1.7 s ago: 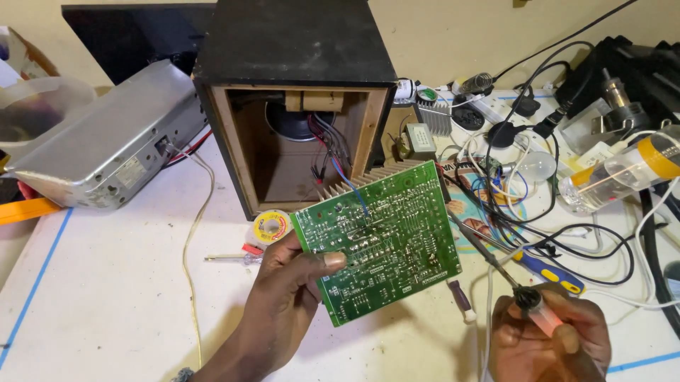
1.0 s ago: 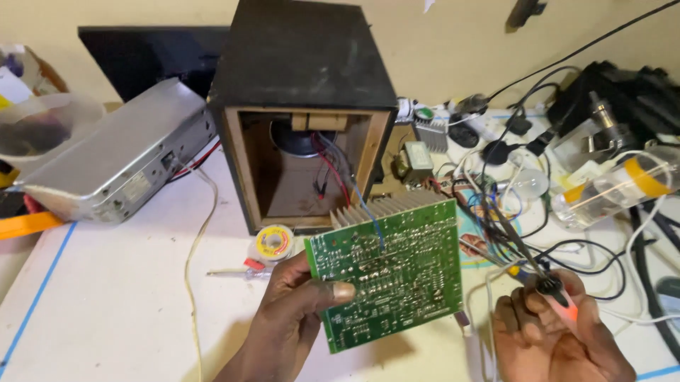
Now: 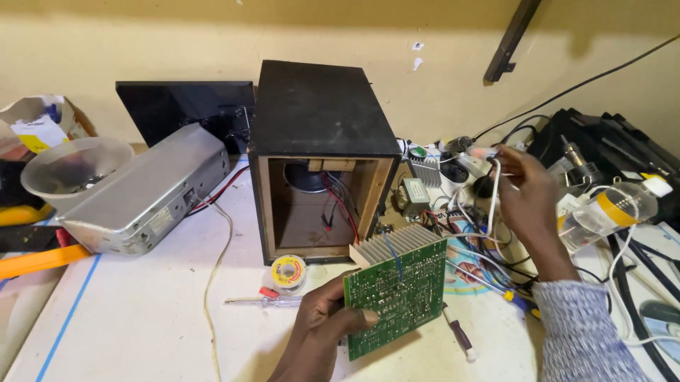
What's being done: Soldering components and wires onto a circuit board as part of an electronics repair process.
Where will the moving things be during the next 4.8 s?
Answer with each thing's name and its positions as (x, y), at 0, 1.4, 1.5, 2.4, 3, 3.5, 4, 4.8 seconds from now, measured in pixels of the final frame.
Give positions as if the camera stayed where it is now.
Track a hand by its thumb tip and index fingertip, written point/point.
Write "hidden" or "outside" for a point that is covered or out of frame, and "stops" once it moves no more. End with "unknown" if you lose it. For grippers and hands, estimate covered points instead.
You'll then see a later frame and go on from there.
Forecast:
green and yellow circuit board with heatsink: (395, 296) (408, 328) (416, 337) (400, 291) (413, 306) (416, 309) (440, 292) (378, 319)
left hand: (371, 310)/(391, 277) (341, 345)/(398, 324) (329, 330)/(384, 308) (380, 301)/(391, 274) (392, 310)/(402, 285) (398, 312)/(411, 288) (360, 290)/(365, 270) unknown
right hand: (498, 173)/(501, 146) (464, 373)/(460, 346) (466, 375)/(463, 359) (492, 353)/(478, 290) (477, 355)/(467, 305) (487, 359)/(471, 307) (461, 356)/(495, 316) outside/(408, 377)

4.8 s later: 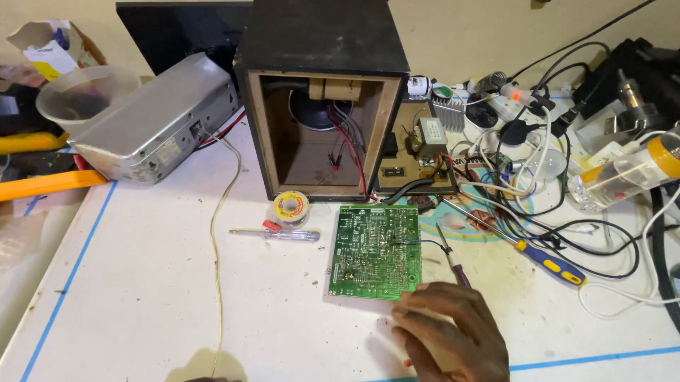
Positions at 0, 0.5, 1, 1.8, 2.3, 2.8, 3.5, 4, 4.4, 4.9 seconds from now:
green and yellow circuit board with heatsink: (376, 251) (376, 251) (376, 251) (376, 251) (376, 251) (376, 251) (405, 268) (381, 206) (394, 214) (410, 231)
thin cream two-strand wire: (211, 231) (211, 231) (222, 241) (251, 268) (259, 267) (264, 255) (294, 298) stops
right hand: (393, 325)/(394, 309) (468, 294)/(469, 289) (429, 331)/(425, 319) (415, 357)/(403, 326) (441, 356)/(432, 350) (418, 357)/(415, 368) (460, 283)/(475, 254) (428, 180)/(450, 159) (437, 190)/(450, 163) (443, 201)/(456, 160)

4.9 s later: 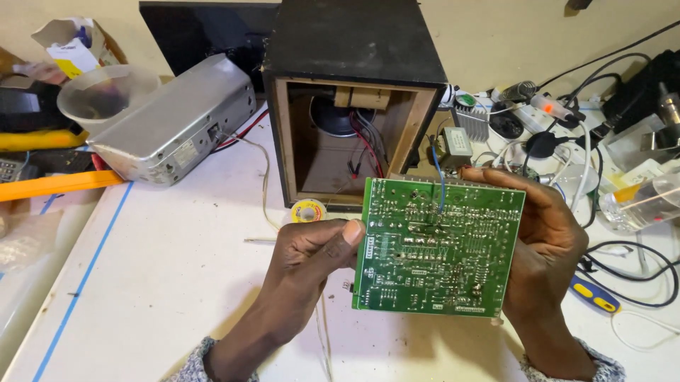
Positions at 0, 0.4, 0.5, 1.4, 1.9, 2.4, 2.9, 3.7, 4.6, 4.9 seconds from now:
green and yellow circuit board with heatsink: (438, 247) (441, 254) (442, 255) (419, 279) (382, 262) (388, 269) (388, 270) (389, 272) (396, 285) (396, 289)
left hand: (358, 229)/(392, 250) (363, 235)/(378, 276) (363, 236)/(380, 275) (382, 238)/(389, 199) (355, 216)/(361, 196) (361, 219)/(366, 199) (359, 219)/(367, 199) (360, 223)/(368, 198) (358, 223)/(377, 208) (334, 208)/(380, 209)
right hand: (476, 218)/(493, 175) (483, 214)/(499, 177) (481, 216)/(500, 178) (457, 228)/(455, 197) (467, 226)/(449, 175) (450, 231)/(442, 193) (451, 233)/(455, 184) (460, 244)/(462, 199) (483, 238)/(473, 214) (491, 237)/(478, 218)

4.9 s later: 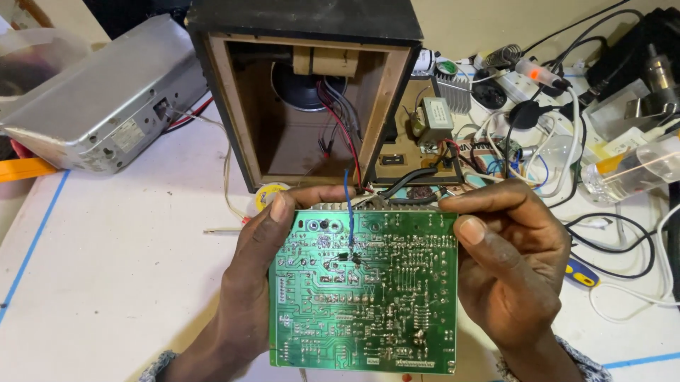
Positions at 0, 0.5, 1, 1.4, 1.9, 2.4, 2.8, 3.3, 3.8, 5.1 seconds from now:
green and yellow circuit board with heatsink: (364, 290) (366, 291) (366, 292) (366, 295) (367, 295) (368, 295) (368, 292) (369, 293) (368, 278) (394, 208)
left hand: (285, 200)/(345, 196) (286, 199)/(346, 197) (286, 196)/(352, 201) (285, 196)/(355, 203) (285, 196)/(355, 205) (282, 199)/(351, 203) (282, 204)/(347, 196) (283, 199)/(350, 199) (279, 211)/(335, 189) (414, 332)/(437, 321)
right hand: (473, 227)/(458, 204) (475, 227)/(460, 206) (475, 230)/(458, 212) (478, 232)/(459, 214) (477, 231)/(459, 215) (479, 232)/(463, 212) (478, 223)/(464, 207) (479, 222)/(462, 208) (457, 233)/(460, 196) (500, 254)/(522, 212)

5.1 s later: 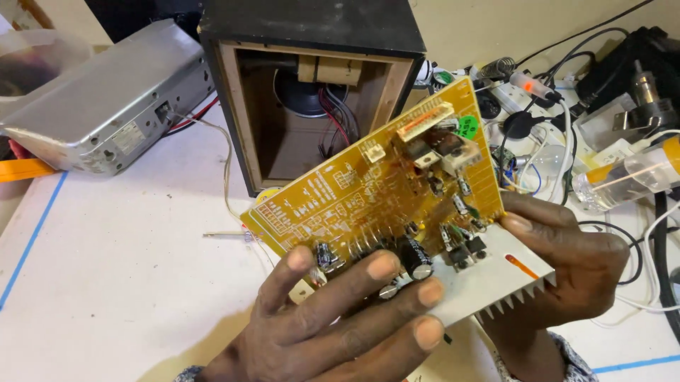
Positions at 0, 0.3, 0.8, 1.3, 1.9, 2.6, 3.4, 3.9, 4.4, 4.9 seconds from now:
green and yellow circuit board with heatsink: (393, 212) (392, 212) (390, 209) (392, 204) (378, 261) (383, 272) (380, 281) stops
left hand: (412, 332)/(435, 321) (414, 329)/(431, 316) (397, 323)/(418, 306) (388, 309)/(405, 285) (314, 210)/(340, 172) (303, 208)/(357, 170) (295, 211)/(356, 178) (309, 212)/(361, 185) (310, 210)/(362, 186) (306, 207)/(359, 184)
right hand: (494, 257)/(515, 217) (498, 236)/(525, 225) (482, 229)/(525, 225) (464, 236)/(526, 221) (443, 225)/(452, 175) (459, 219)/(454, 185) (468, 219)/(455, 195) (462, 222)/(452, 197) (470, 225)/(446, 199) (483, 224)/(449, 196)

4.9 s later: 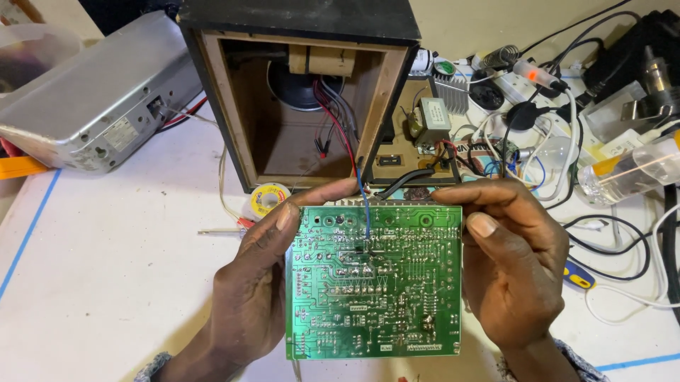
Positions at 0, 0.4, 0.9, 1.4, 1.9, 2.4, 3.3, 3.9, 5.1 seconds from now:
right hand: (484, 223)/(448, 193) (480, 222)/(450, 196) (476, 221)/(452, 198) (479, 216)/(458, 194) (480, 216)/(469, 200) (452, 224)/(455, 200) (458, 241)/(422, 224) (501, 217)/(463, 208) (507, 221)/(459, 232)

